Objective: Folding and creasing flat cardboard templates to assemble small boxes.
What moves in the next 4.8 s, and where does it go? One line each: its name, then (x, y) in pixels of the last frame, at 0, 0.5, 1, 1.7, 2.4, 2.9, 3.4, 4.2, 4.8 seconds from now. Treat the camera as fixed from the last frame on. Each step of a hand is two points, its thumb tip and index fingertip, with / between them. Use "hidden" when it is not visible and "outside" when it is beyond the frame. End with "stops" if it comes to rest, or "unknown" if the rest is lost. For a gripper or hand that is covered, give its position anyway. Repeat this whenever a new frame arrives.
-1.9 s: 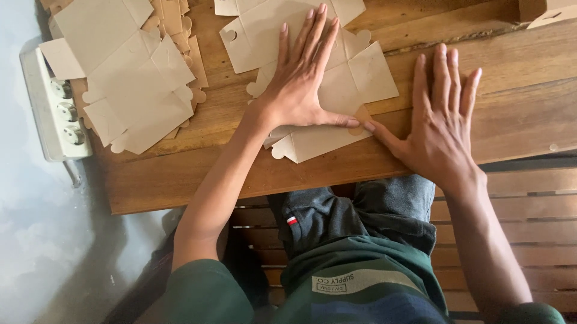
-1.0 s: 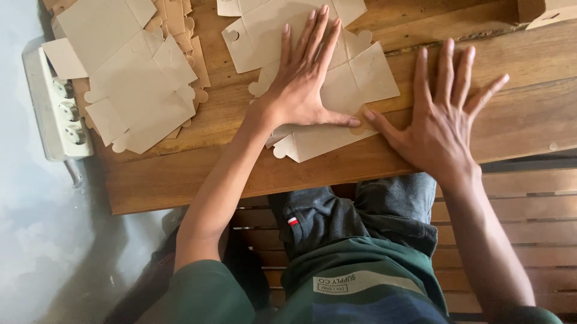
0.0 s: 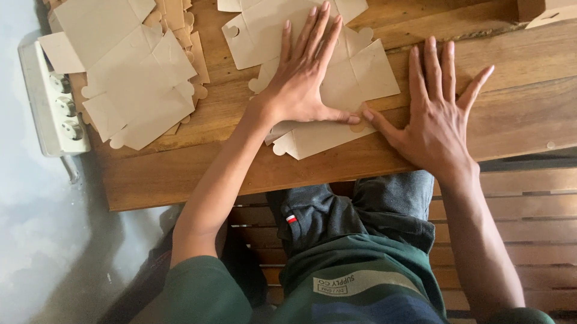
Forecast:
right hand: (365, 112)/(415, 45) (385, 146)/(434, 85) (369, 113)/(423, 48) (351, 91)/(395, 18) (383, 134)/(423, 74) (368, 109)/(408, 40) (335, 71)/outside (374, 132)/(404, 72) (380, 131)/(413, 75)

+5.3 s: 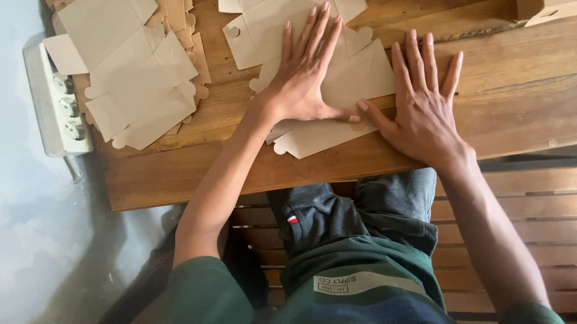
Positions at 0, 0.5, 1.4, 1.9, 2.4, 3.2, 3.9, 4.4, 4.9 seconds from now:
flat die-cut cardboard box template: (310, 59) (309, 60) (308, 56) (300, 61) (298, 66) (300, 60) (304, 64) (302, 58) (294, 57)
left hand: (361, 123)/(338, 18) (362, 123)/(338, 19) (362, 122)/(331, 24) (301, 172)/(270, 149) (303, 172)/(292, 148) (291, 133)/(253, 99) (296, 141)/(260, 90) stops
right hand: (361, 103)/(395, 41) (356, 97)/(399, 33) (380, 128)/(418, 72) (309, 151)/(305, 114) (304, 156)/(292, 122) (303, 155)/(292, 137) (309, 150)/(298, 137) (301, 158)/(292, 134) (308, 164)/(292, 137)

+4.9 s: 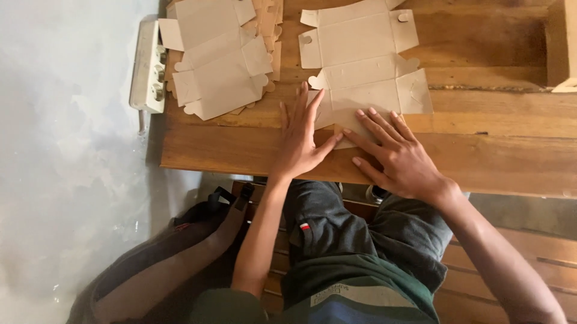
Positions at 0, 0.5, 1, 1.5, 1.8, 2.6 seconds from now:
left hand: (343, 139)/(325, 91) (340, 143)/(326, 91) (340, 127)/(317, 86) (340, 141)/(321, 87) (338, 129)/(318, 86) (339, 123)/(309, 86)

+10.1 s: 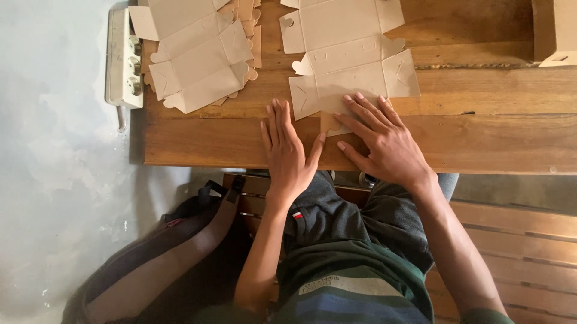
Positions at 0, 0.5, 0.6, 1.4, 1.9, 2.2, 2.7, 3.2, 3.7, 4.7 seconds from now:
flat die-cut cardboard box template: (347, 56) (349, 56) (347, 57) (358, 65) (358, 58) (360, 56) (360, 56) (361, 55) (351, 68) (347, 71)
left hand: (325, 136)/(287, 102) (325, 119)/(283, 89) (324, 111)/(282, 79) (322, 136)/(317, 130) (322, 107)/(311, 104) (332, 112)/(327, 102) (340, 114)/(329, 105) (353, 118)/(337, 94) (404, 151)/(389, 100) (408, 148)/(388, 98)
right hand: (338, 146)/(337, 119) (339, 145)/(338, 121) (344, 141)/(343, 122) (412, 117)/(411, 109) (391, 107)/(412, 107) (388, 112)/(406, 102) (388, 113)/(397, 102) (389, 111)/(394, 103) (397, 106)/(400, 103) (395, 88)/(433, 47)

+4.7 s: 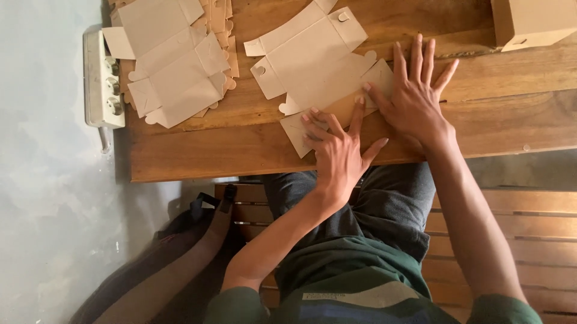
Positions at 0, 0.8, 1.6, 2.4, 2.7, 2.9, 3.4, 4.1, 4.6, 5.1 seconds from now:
right hand: (367, 84)/(398, 41) (374, 97)/(406, 56) (366, 74)/(407, 24) (373, 100)/(409, 57) (376, 105)/(411, 62) (372, 93)/(410, 48) (358, 67)/(403, 17) (379, 109)/(408, 69) (374, 89)/(406, 49) (366, 69)/(400, 27)

